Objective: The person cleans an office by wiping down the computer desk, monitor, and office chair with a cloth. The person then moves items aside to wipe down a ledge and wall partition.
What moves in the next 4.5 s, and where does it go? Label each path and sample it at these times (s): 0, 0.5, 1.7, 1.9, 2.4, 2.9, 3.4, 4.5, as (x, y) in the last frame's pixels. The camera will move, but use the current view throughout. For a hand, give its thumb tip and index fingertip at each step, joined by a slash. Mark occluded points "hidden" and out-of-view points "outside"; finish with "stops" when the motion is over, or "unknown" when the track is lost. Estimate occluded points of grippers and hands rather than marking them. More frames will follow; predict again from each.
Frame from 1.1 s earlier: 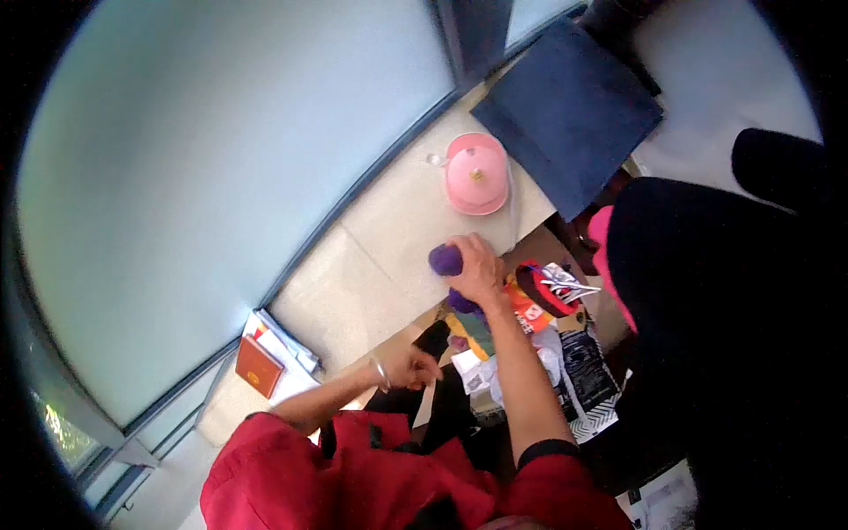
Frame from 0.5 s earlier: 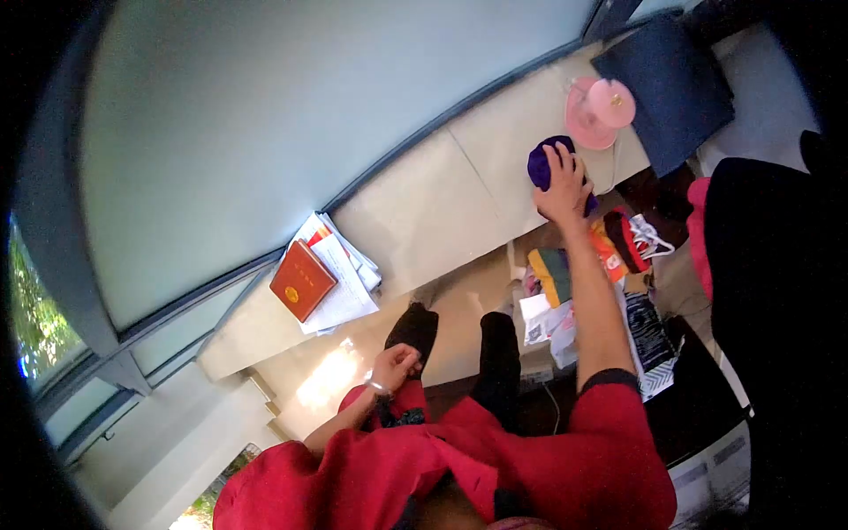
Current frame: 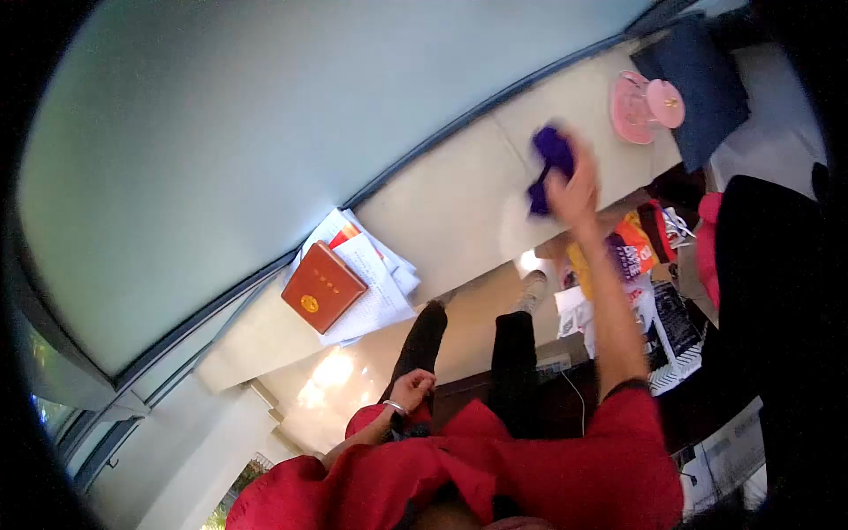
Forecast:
purple cleaning cloth: (550, 166) (456, 247) (450, 297) (511, 268) (527, 172) (451, 189) (472, 275) (376, 213)
left hand: (430, 379)/(433, 381) (429, 386)/(435, 386) (429, 391)/(435, 391) (433, 388)/(439, 389) (434, 388)/(440, 389) (402, 379)/(408, 380) (394, 389)/(400, 390) (367, 415)/(371, 416)
right hand: (555, 170)/(565, 132) (464, 252)/(449, 230) (457, 299)/(439, 288) (525, 256)/(508, 233) (515, 206)/(504, 171) (453, 224)/(436, 194) (481, 289)/(477, 264) (381, 217)/(363, 198)

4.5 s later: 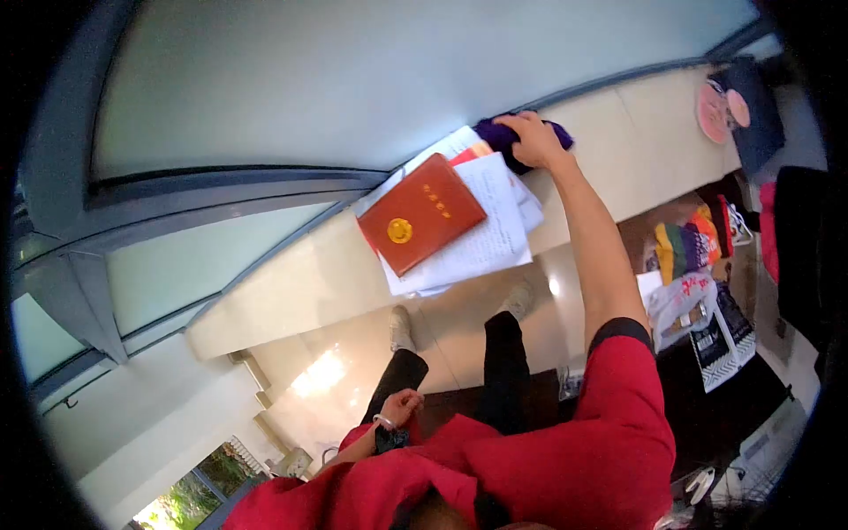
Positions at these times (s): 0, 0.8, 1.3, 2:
purple cleaning cloth: (514, 138) (448, 345) (330, 284) (301, 257)
left hand: (417, 396)/(422, 399) (375, 399)/(382, 401) (339, 400)/(346, 400) (329, 405)/(336, 403)
right hand: (520, 142)/(503, 120) (454, 337)/(450, 312) (337, 318)/(325, 299) (313, 278)/(307, 262)

